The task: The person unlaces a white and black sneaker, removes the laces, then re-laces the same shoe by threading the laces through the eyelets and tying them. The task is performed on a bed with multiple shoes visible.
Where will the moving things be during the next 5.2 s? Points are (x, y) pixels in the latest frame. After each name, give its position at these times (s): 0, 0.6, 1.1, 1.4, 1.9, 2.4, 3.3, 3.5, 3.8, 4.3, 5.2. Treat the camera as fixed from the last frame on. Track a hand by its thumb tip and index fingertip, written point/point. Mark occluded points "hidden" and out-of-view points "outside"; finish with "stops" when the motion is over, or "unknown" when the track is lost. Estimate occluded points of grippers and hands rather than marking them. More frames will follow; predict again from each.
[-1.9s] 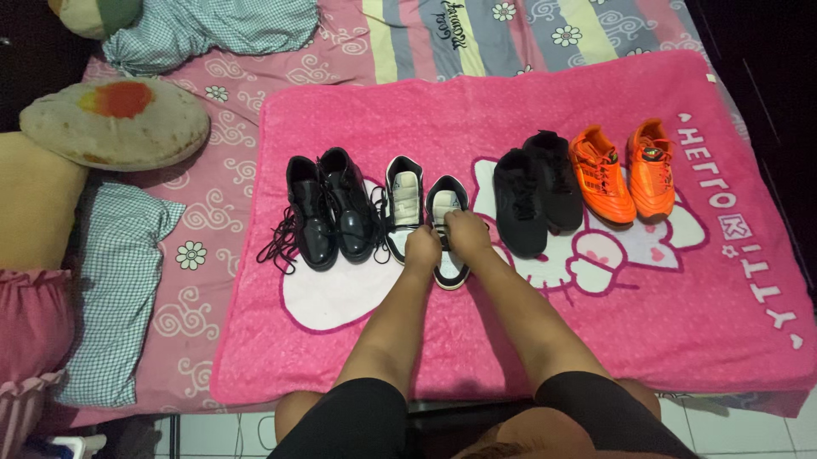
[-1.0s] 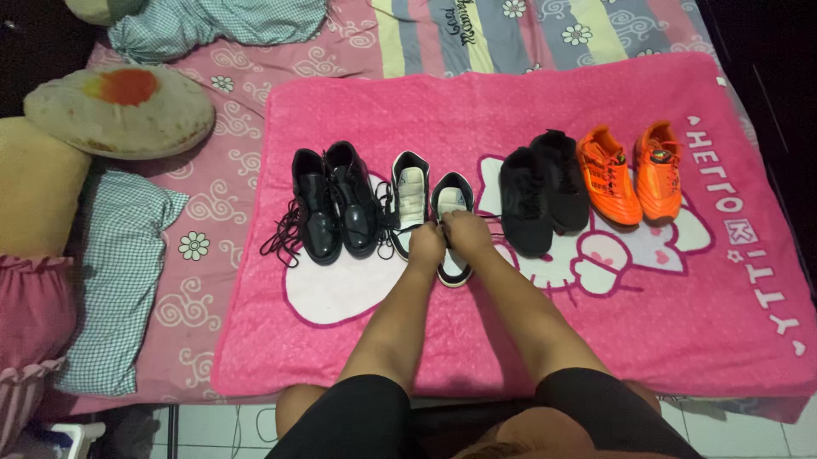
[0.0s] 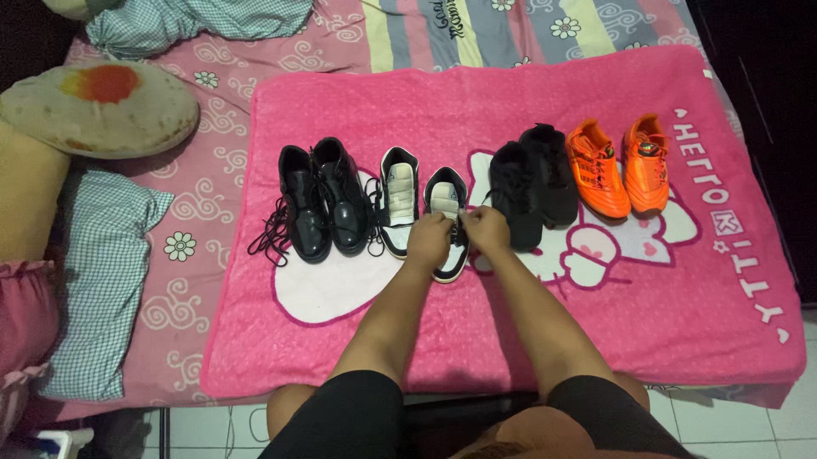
black sneaker shoelace: (460, 224) (462, 226) (460, 227) (442, 227) (463, 228) (448, 227) (442, 223) (444, 224) (432, 226) (444, 225) (426, 229)
left hand: (447, 229)/(450, 225) (456, 225)/(457, 226) (446, 216)/(447, 213) (414, 215)/(416, 217) (461, 227)/(458, 226) (425, 205)/(424, 206) (456, 233)/(454, 230) (453, 220)/(452, 220) (380, 204)/(381, 206) (462, 225)/(461, 227) (383, 221)/(353, 202)
right hand: (461, 213)/(472, 220) (467, 217)/(467, 225) (467, 216)/(468, 224) (466, 217)/(467, 222) (463, 217)/(466, 223) (464, 217)/(465, 221) (462, 218)/(462, 220) (462, 219)/(464, 221) (462, 220)/(463, 221) (466, 219)/(467, 224) (448, 222)/(451, 215)

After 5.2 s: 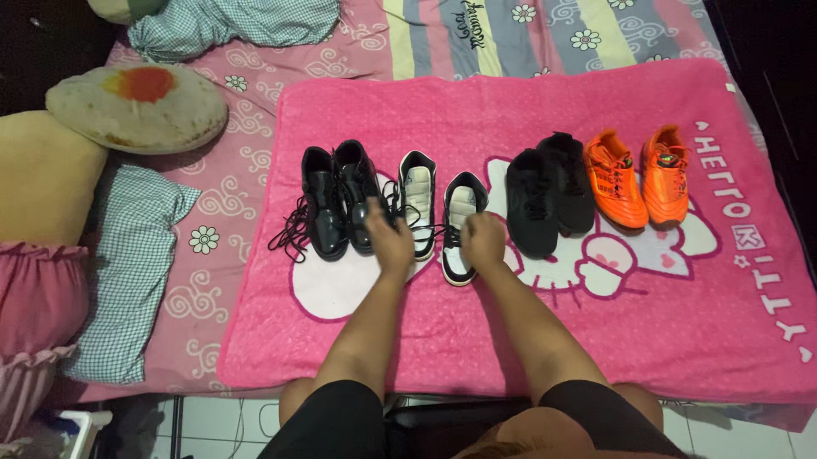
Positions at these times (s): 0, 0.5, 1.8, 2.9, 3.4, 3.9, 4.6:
black sneaker shoelace: (442, 231) (449, 232) (460, 220) (452, 226) (474, 224) (471, 231) (476, 238)
left hand: (399, 222)/(372, 202) (448, 238)/(442, 231) (465, 224)/(455, 210) (434, 217)/(402, 198) (459, 248)/(430, 235) stops
right hand: (463, 225)/(467, 219) (454, 226)/(454, 223) (462, 202)/(454, 207) (461, 233)/(465, 234) (514, 193)/(508, 208) (490, 223)/(496, 207) (565, 206)/(568, 211)

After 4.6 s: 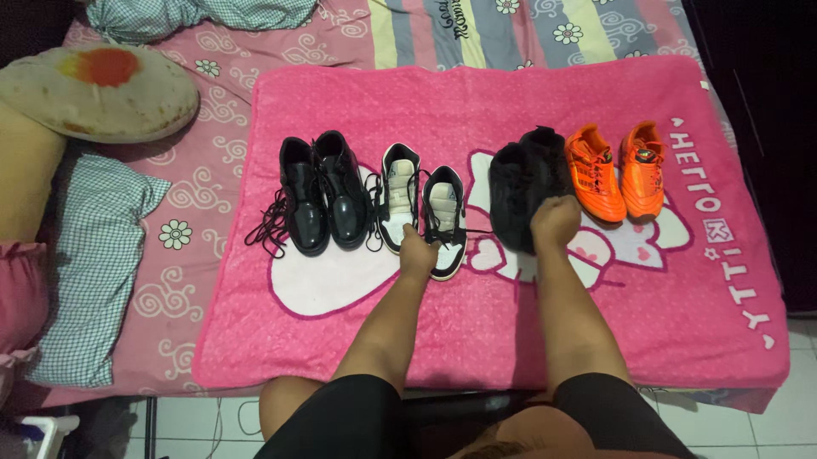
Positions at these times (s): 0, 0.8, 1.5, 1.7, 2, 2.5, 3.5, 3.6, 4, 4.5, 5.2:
black sneaker shoelace: (460, 232) (439, 230) (436, 232) (444, 234) (451, 236) (449, 229) (432, 224) (428, 226) (426, 227) (440, 228) (433, 226)
left hand: (439, 243)/(415, 233) (428, 219)/(413, 213) (313, 186)/(319, 195) (312, 196)/(286, 206) (443, 232)/(442, 229) (454, 228)/(451, 227) (398, 202)/(396, 213) (382, 189)/(384, 200) (377, 203)/(372, 215) (435, 218)/(439, 211) (450, 217)/(448, 216)
right hand: (547, 200)/(550, 206) (451, 227)/(464, 225) (472, 232)/(482, 229) (483, 226)/(490, 223) (475, 226)/(482, 221) (455, 227)/(468, 235) (453, 229)/(462, 232) (453, 228)/(460, 234) (452, 223)/(461, 230) (456, 220)/(460, 225) (460, 221)/(464, 225)

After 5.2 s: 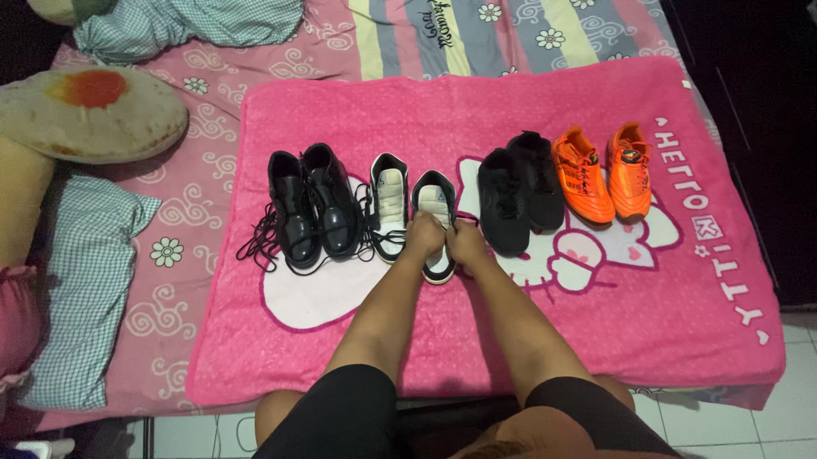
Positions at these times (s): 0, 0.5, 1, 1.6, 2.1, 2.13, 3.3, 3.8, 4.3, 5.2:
black sneaker shoelace: (424, 233) (415, 237) (434, 238) (438, 234) (431, 233) (431, 233) (435, 233) (435, 235) (442, 226) (456, 232)
left hand: (440, 224)/(438, 223) (333, 225)/(331, 224) (431, 231)/(420, 234) (425, 236)/(412, 233) (430, 235)/(419, 238) (431, 235)/(419, 238) (428, 237)/(414, 228) (428, 236)/(415, 228) (431, 236)/(410, 225) (448, 240)/(447, 238)
right hand: (450, 227)/(454, 231) (451, 230)/(460, 235) (449, 231)/(452, 226) (471, 221)/(479, 225) (438, 235)/(438, 230) (439, 234)/(438, 230) (451, 226)/(456, 225) (447, 226)/(446, 216) (455, 216)/(457, 214) (462, 221)/(469, 222)

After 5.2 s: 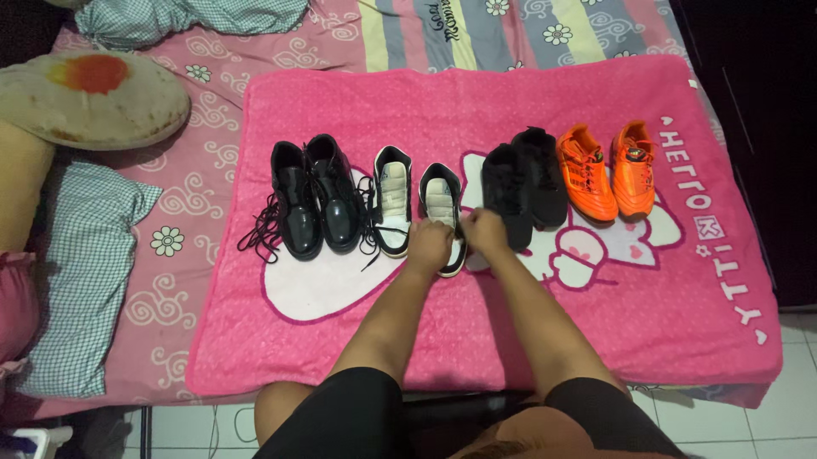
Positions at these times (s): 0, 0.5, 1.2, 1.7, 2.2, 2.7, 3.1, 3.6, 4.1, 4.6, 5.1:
left hand: (450, 234)/(449, 233) (449, 233)/(448, 230) (438, 241)/(440, 234) (438, 224)/(439, 200) (444, 257)/(413, 236) (438, 255)/(411, 231) (444, 255)/(413, 233) (441, 255)/(412, 232) (438, 253)/(412, 230) (439, 253)/(414, 234) (438, 254)/(415, 227)
right hand: (464, 216)/(471, 217) (457, 221)/(463, 226) (452, 224)/(458, 214) (444, 232)/(448, 226) (494, 187)/(488, 203) (440, 242)/(435, 233) (454, 223)/(456, 219) (444, 230)/(440, 217) (471, 218)/(481, 218) (443, 234)/(443, 231) (502, 193)/(504, 195)

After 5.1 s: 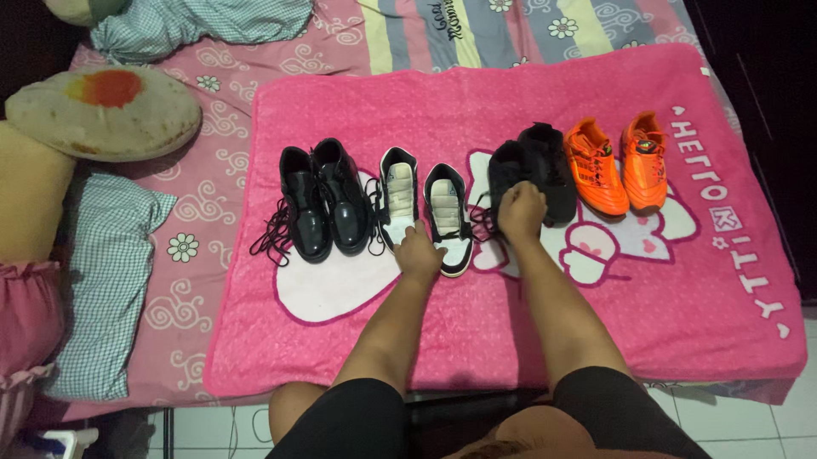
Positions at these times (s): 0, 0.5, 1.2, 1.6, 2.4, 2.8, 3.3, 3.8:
black sneaker shoelace: (480, 221) (485, 222) (445, 229) (464, 220) (441, 230) (431, 233) (426, 236) (422, 234)
left hand: (446, 253)/(423, 227) (455, 234)/(457, 231) (406, 227)/(406, 227) (455, 233)/(461, 229) (393, 218)/(386, 212) (459, 231)/(460, 231) (363, 223)/(350, 219) (456, 229)/(461, 229)
right hand: (508, 191)/(511, 193) (529, 199)/(549, 181) (464, 221)/(470, 221) stops

